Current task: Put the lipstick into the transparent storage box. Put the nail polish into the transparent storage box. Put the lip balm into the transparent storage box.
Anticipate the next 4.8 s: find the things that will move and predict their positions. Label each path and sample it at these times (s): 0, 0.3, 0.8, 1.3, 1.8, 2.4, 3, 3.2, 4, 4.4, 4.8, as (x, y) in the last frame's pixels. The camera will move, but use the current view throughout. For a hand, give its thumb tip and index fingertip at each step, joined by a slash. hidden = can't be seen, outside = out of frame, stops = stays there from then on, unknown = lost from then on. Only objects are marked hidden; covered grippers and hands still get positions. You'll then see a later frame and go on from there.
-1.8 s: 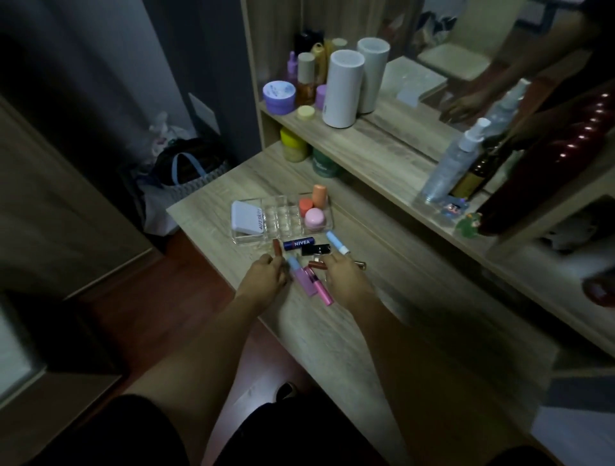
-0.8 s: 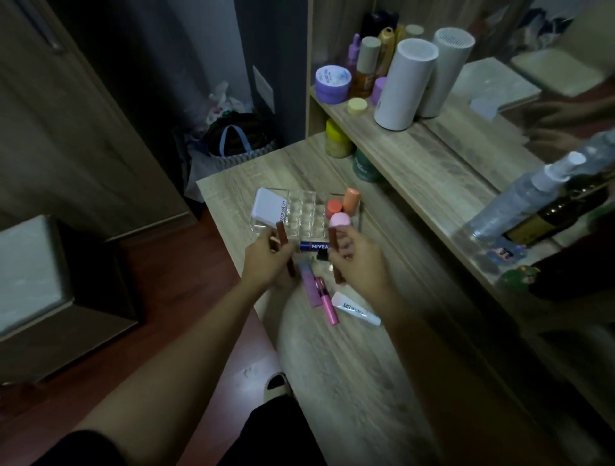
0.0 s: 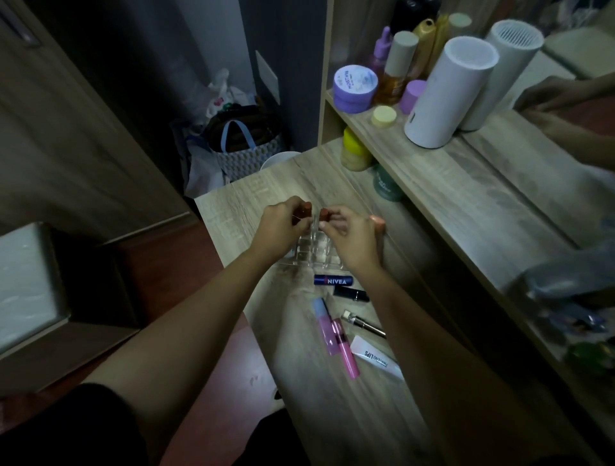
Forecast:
purple lip gloss with blue cap: (325, 325) (325, 325) (325, 325) (310, 330) (298, 279) (300, 229) (306, 232) stops
slim metallic tube with silver cap: (364, 324) (364, 324) (364, 324) (365, 328) (364, 276) (345, 214) stops
bright pink lip gloss tube: (346, 350) (346, 350) (346, 350) (346, 350) (346, 350) (346, 350) (346, 350) (346, 350) (324, 348) (311, 231) (319, 230)
white squeeze tube: (377, 357) (377, 357) (377, 357) (377, 357) (377, 357) (377, 357) (377, 357) (377, 357) (372, 345) (356, 244) (342, 242)
left hand: (309, 217)/(304, 207) (306, 221)/(300, 205) (320, 296)/(316, 293) (319, 325)/(306, 306) (299, 275)/(305, 269) (304, 236)/(306, 224) (307, 237)/(294, 218) (301, 256)/(293, 250) (329, 332)/(327, 315) (316, 239)/(315, 226) (325, 231)/(326, 214)
right hand: (322, 224)/(324, 208) (325, 228)/(331, 207) (368, 299)/(363, 288) (370, 331)/(367, 325) (356, 272)/(357, 253) (345, 219)/(349, 206) (339, 228)/(350, 205) (358, 245)/(363, 226) (368, 340)/(372, 326) (370, 246)/(373, 231) (349, 239)/(347, 229)

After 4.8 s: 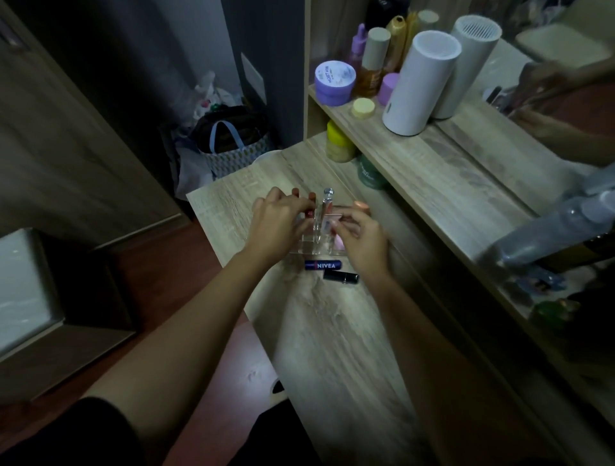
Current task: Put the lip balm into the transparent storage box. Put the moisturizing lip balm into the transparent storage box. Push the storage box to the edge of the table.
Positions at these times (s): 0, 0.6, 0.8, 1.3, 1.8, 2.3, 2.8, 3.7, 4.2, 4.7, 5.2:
dark blue Nivea lip balm: (323, 265) (323, 265) (323, 265) (314, 275) (303, 265) (286, 228) (292, 237) stops
light blue lip balm: (368, 276) (368, 276) (368, 276) (371, 280) (357, 263) (311, 229) (306, 237) stops
black lipstick: (341, 277) (341, 277) (341, 277) (341, 277) (341, 277) (341, 277) (341, 277) (338, 281) (339, 236) (323, 239) (322, 236)
left hand: (312, 215)/(312, 200) (313, 216)/(306, 200) (314, 242)/(310, 233) (304, 279)/(303, 274) (307, 280)/(301, 265) (291, 237)/(284, 228) (292, 243)/(290, 235) (308, 292)/(295, 265) stops
right hand: (335, 224)/(333, 214) (337, 220)/(341, 203) (370, 239)/(373, 226) (373, 291)/(376, 279) (352, 278)/(359, 258) (309, 241)/(315, 228) (311, 248)/(311, 234) (345, 289)/(343, 273) (336, 250)/(343, 233) (326, 250)/(330, 233) (319, 246)/(327, 232)

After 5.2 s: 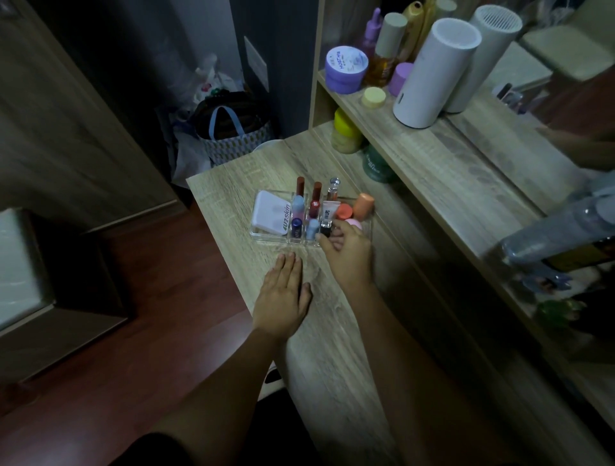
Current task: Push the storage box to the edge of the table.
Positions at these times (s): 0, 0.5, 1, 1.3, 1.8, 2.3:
slim reddish-brown lipstick: (300, 186) (300, 186) (300, 186) (301, 186) (312, 194) (383, 246)
slim reddish-brown lipstick: (317, 191) (317, 191) (317, 191) (317, 191) (329, 200) (399, 258)
purple lip gloss with blue cap: (298, 205) (298, 205) (298, 205) (298, 206) (307, 214) (370, 263)
slim metallic tube with silver cap: (332, 189) (332, 189) (332, 189) (333, 189) (346, 200) (418, 267)
bright pink lip gloss tube: (314, 208) (314, 208) (314, 208) (314, 209) (324, 218) (387, 274)
white squeeze tube: (329, 211) (329, 211) (329, 211) (329, 212) (338, 223) (400, 282)
dark blue Nivea lip balm: (296, 227) (296, 227) (296, 227) (296, 227) (303, 235) (357, 283)
light blue lip balm: (312, 229) (312, 229) (312, 229) (312, 229) (319, 238) (373, 293)
black lipstick: (326, 228) (327, 229) (326, 231) (327, 231) (334, 242) (386, 300)
transparent storage box: (311, 220) (311, 220) (311, 221) (311, 222) (320, 231) (374, 281)
left hand: (307, 283)/(296, 256) (307, 282)/(298, 255) (285, 248)/(261, 229) (287, 241)/(265, 210) (292, 247)/(276, 210) (341, 296)/(338, 245)
right hand: (322, 237)/(330, 223) (328, 238)/(336, 222) (331, 258)/(372, 224) (333, 251)/(370, 212) (338, 263)/(378, 229) (386, 333)/(446, 310)

